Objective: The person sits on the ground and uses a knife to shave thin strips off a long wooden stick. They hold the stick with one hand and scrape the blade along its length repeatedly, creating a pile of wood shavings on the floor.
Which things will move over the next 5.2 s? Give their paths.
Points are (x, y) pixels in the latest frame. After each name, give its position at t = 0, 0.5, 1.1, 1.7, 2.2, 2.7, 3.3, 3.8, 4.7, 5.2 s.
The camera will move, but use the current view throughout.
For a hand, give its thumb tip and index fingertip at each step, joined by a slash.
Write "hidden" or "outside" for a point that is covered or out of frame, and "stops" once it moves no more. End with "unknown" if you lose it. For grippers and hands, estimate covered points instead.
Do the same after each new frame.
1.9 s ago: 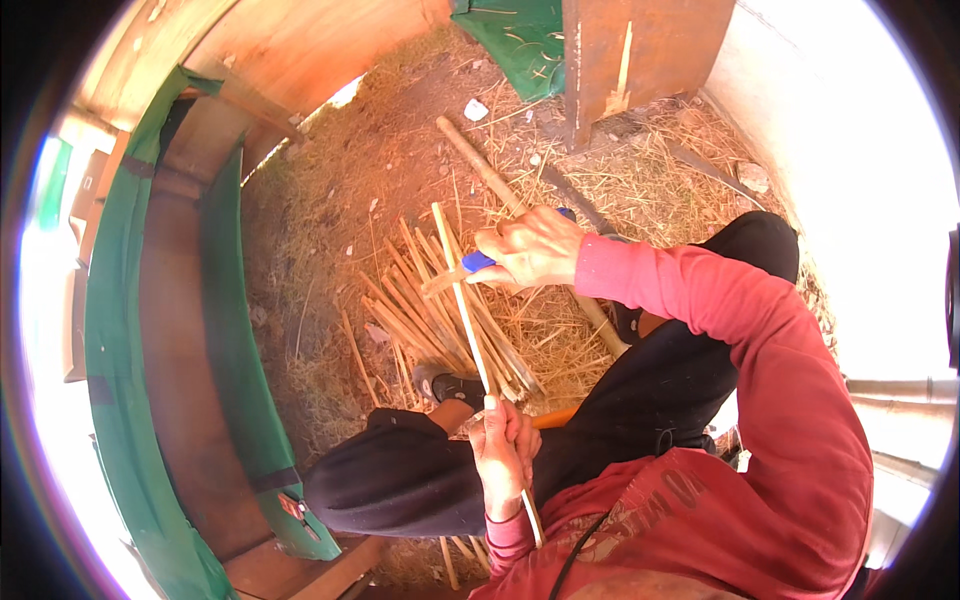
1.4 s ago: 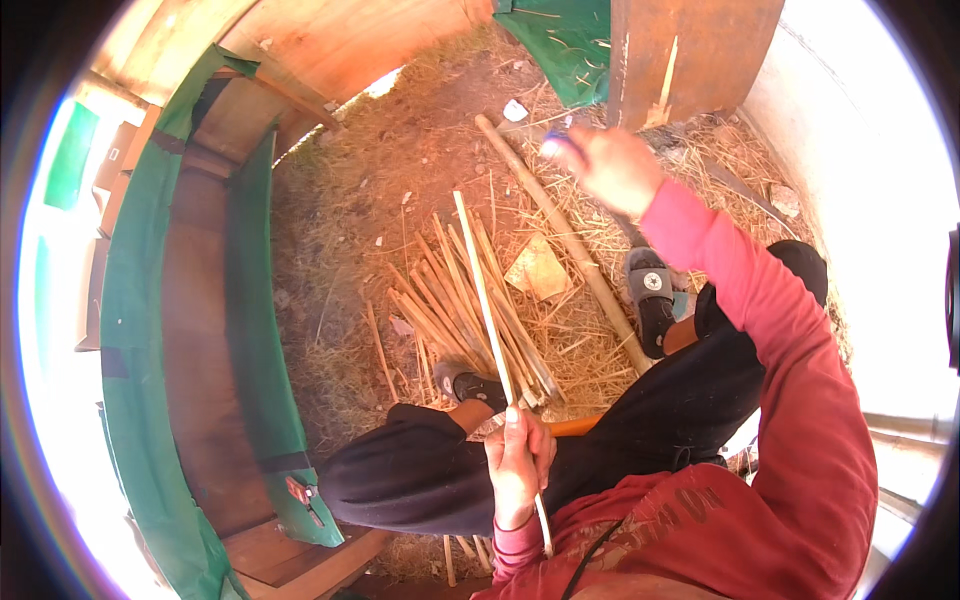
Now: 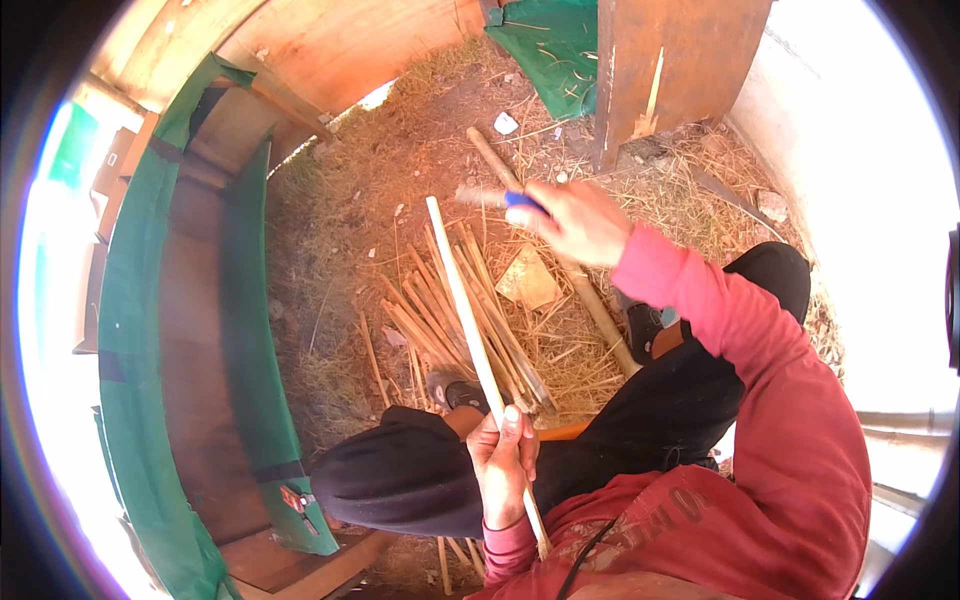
long pale wooden stick: (486, 375) (528, 354) (516, 355) (506, 363) (539, 370) (525, 367) (506, 359) (511, 364) (507, 355) (516, 365)
blue-handled knife: (514, 201) (562, 140) (519, 263) (519, 262) (633, 72) (526, 224) (516, 256) (519, 243) (522, 265) (612, 94)
left hand: (506, 407)/(528, 434) (543, 438)/(558, 467) (535, 408)/(561, 424) (501, 423)/(534, 460) (531, 445)/(547, 478) (523, 425)/(544, 466) (510, 409)/(548, 414) (523, 417)/(540, 425) (516, 417)/(537, 399) (526, 439)/(544, 423)
right hand: (516, 219)/(538, 213) (554, 161)/(580, 163) (517, 271)/(542, 243) (518, 282)/(536, 249) (624, 81)/(641, 98) (529, 233)/(554, 211) (520, 278)/(538, 248) (520, 271)/(545, 247) (524, 288)/(534, 251) (608, 98)/(628, 120)

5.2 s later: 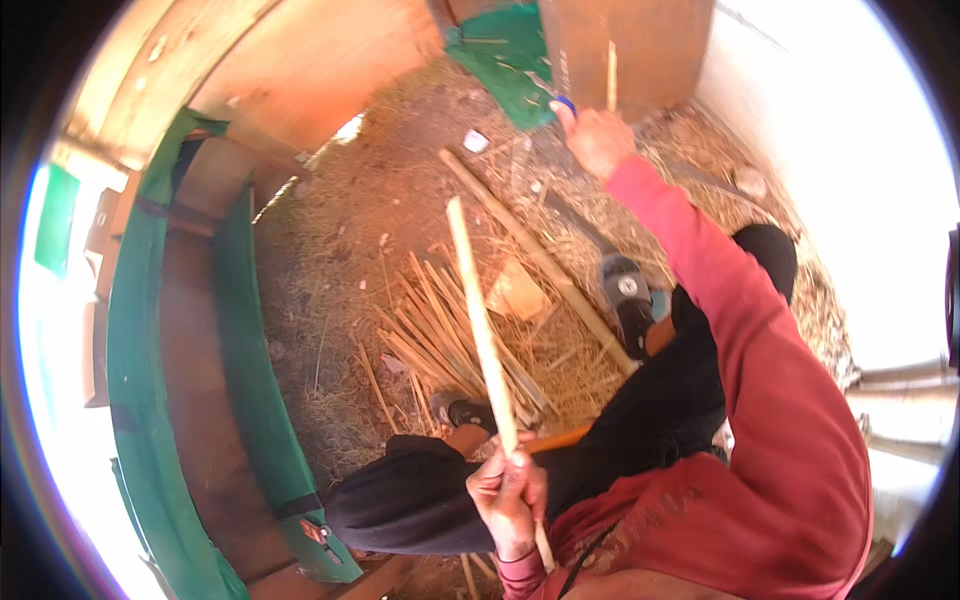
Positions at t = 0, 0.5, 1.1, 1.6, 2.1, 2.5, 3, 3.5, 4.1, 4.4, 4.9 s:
long pale wooden stick: (495, 381) (511, 375) (475, 380) (477, 384) (484, 380) (462, 389) (482, 363) (473, 373) (480, 377) (480, 374) (452, 404)
blue-handled knife: (561, 102) (500, 196) (489, 313) (491, 259) (489, 310) (496, 217) (499, 304) (489, 315) (492, 265) (493, 320) (573, 187)
left hand: (513, 450)/(530, 432) (524, 443)/(547, 431) (484, 433)/(513, 426) (475, 422)/(506, 441) (480, 411)/(511, 433) (460, 410)/(485, 419) (480, 398)/(513, 406) (474, 403)/(506, 416) (480, 400)/(510, 408) (480, 404)/(508, 418) (450, 428)/(480, 436)
right hand: (557, 108)/(582, 125) (503, 219)/(527, 203) (492, 330)/(508, 301) (492, 281)/(512, 266) (491, 326)/(515, 296) (494, 240)/(513, 222) (494, 304)/(517, 281) (489, 335)/(507, 311) (495, 280)/(517, 273) (494, 329)/(511, 305) (569, 189)/(584, 184)

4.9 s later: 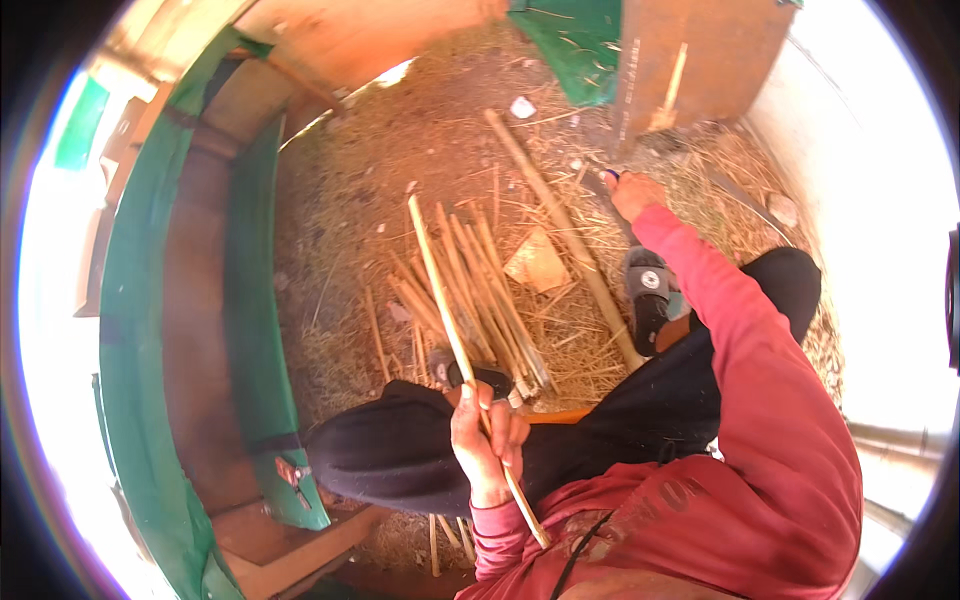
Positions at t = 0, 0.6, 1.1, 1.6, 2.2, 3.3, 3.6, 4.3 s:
long pale wooden stick: (463, 364) (470, 333) (483, 305) (481, 333) (447, 338) (453, 342) (452, 370) (476, 341)
blue-handled knife: (609, 174) (510, 269) (492, 268) (477, 266) (463, 256) (457, 261) (560, 63) (507, 97)
left hand: (458, 389)/(487, 402) (474, 406)/(519, 429) (476, 337)/(511, 378) (471, 331)/(495, 353) (456, 376)/(489, 402) (455, 383)/(480, 419) (445, 412)/(471, 437) (482, 416)/(508, 452)
right hand: (606, 175)/(620, 174) (517, 288)/(527, 271) (511, 282)/(522, 254) (491, 268)/(500, 247) (468, 270)/(475, 248) (462, 278)/(475, 243) (558, 68)/(570, 76) (500, 111)/(526, 108)

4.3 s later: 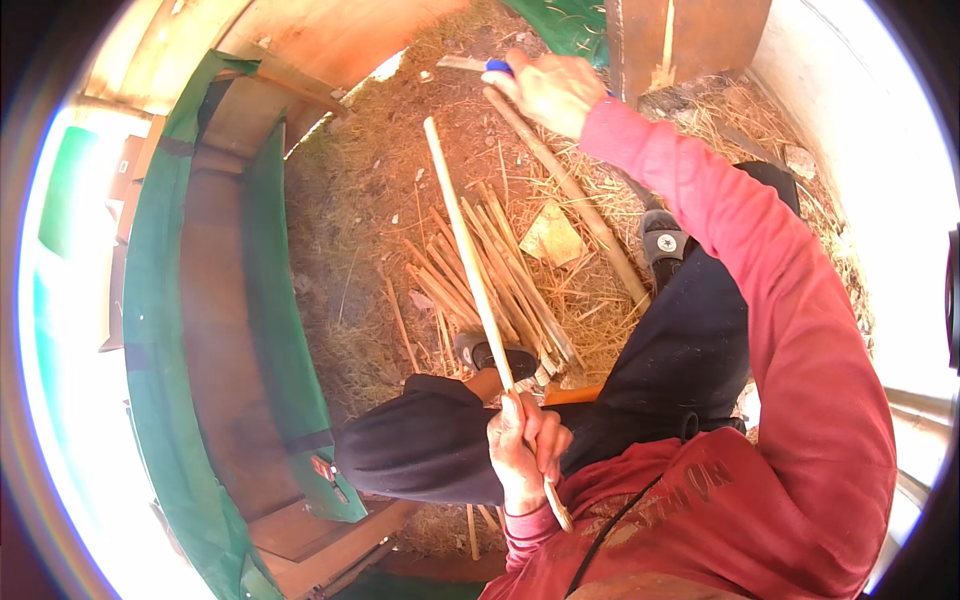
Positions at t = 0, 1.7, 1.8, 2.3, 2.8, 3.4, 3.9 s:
long pale wooden stick: (487, 321) (455, 341) (439, 335) (461, 322) (442, 311) (439, 316) (464, 310)
blue-handled knife: (497, 67) (507, 57) (472, 115) (454, 234) (462, 246) (490, 59) (449, 201)
left hand: (498, 397)/(527, 434) (478, 394)/(504, 404) (469, 383)/(493, 390) (489, 377)/(506, 386) (471, 378)/(505, 379) (475, 376)/(505, 383) (490, 376)/(519, 387)
right hand: (489, 82)/(519, 76) (495, 68)/(531, 70) (466, 141)/(497, 130) (461, 247)/(475, 209) (468, 266)/(485, 230) (477, 78)/(510, 81) (461, 198)/(474, 172)

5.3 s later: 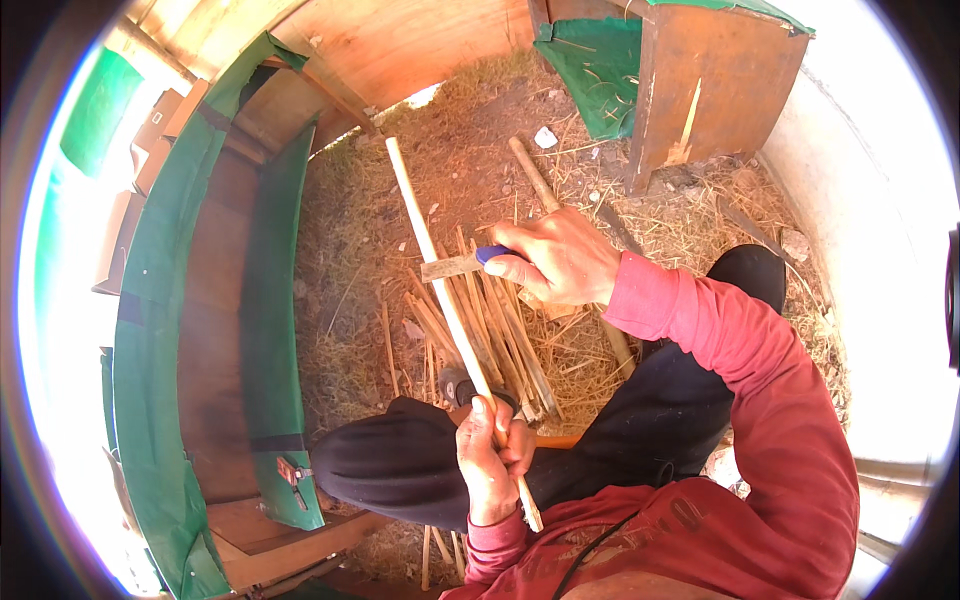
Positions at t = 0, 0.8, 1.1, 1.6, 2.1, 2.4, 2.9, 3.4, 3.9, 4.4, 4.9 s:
long pale wooden stick: (458, 333) (491, 363) (470, 356) (540, 353) (500, 350) (503, 359) (482, 357) (498, 340) (500, 354) (504, 346) (512, 356)
blue-handled knife: (489, 256) (600, 171) (511, 248) (583, 163) (517, 333) (521, 282) (532, 263) (521, 334) (513, 308) (517, 328) (603, 171)
left hand: (467, 397)/(503, 420) (495, 411)/(516, 435) (465, 399)/(497, 426) (529, 424)/(541, 460) (486, 388)/(507, 428) (491, 382)/(510, 420) (472, 397)/(490, 440) (505, 399)/(522, 436) (523, 408)/(540, 442) (514, 394)/(540, 421) (504, 419)/(520, 454)
right hand: (492, 268)/(510, 252) (586, 166)/(603, 173) (511, 261)/(532, 257) (573, 171)/(601, 183) (520, 351)/(538, 324) (522, 293)/(544, 272) (533, 278)/(550, 269) (528, 353)/(544, 324) (518, 320)/(540, 298) (523, 347)/(539, 319) (585, 180)/(609, 187)

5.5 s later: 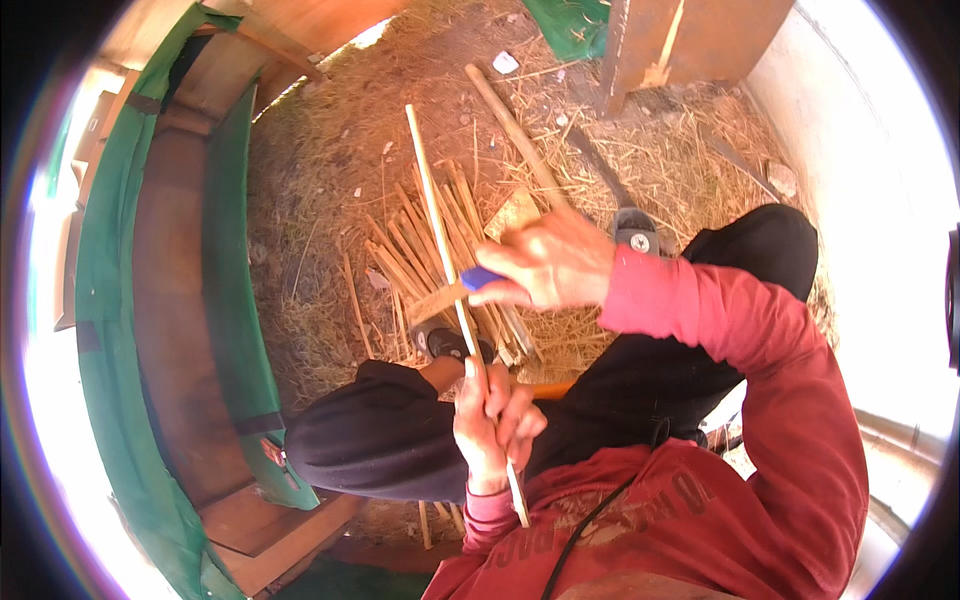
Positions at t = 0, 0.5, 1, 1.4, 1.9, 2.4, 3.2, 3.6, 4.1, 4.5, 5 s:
long pale wooden stick: (462, 315) (439, 325) (461, 314) (445, 308) (523, 300) (484, 300) (469, 301) (415, 330) (436, 294) (444, 284) (442, 277)
blue-handled knife: (477, 279) (543, 83) (473, 235) (504, 174) (562, 55) (496, 231) (488, 233) (592, 26) (514, 168) (507, 204) (487, 286)
left hand: (462, 361)/(489, 405) (435, 363)/(462, 407) (452, 370)/(482, 423) (462, 385)/(496, 419) (536, 408)/(544, 454) (495, 387)/(519, 440) (481, 403)/(503, 450) (440, 395)/(472, 426) (473, 381)/(510, 400) (450, 365)/(503, 388) (448, 357)/(492, 403)
right hand: (483, 293)/(500, 253) (536, 92)/(562, 105) (487, 241)/(508, 213) (507, 196)/(528, 183) (551, 73)/(575, 82) (491, 253)/(522, 213) (487, 251)/(516, 209) (580, 28)/(596, 53) (509, 195)/(534, 166) (505, 234)/(528, 203) (488, 315)/(507, 266)

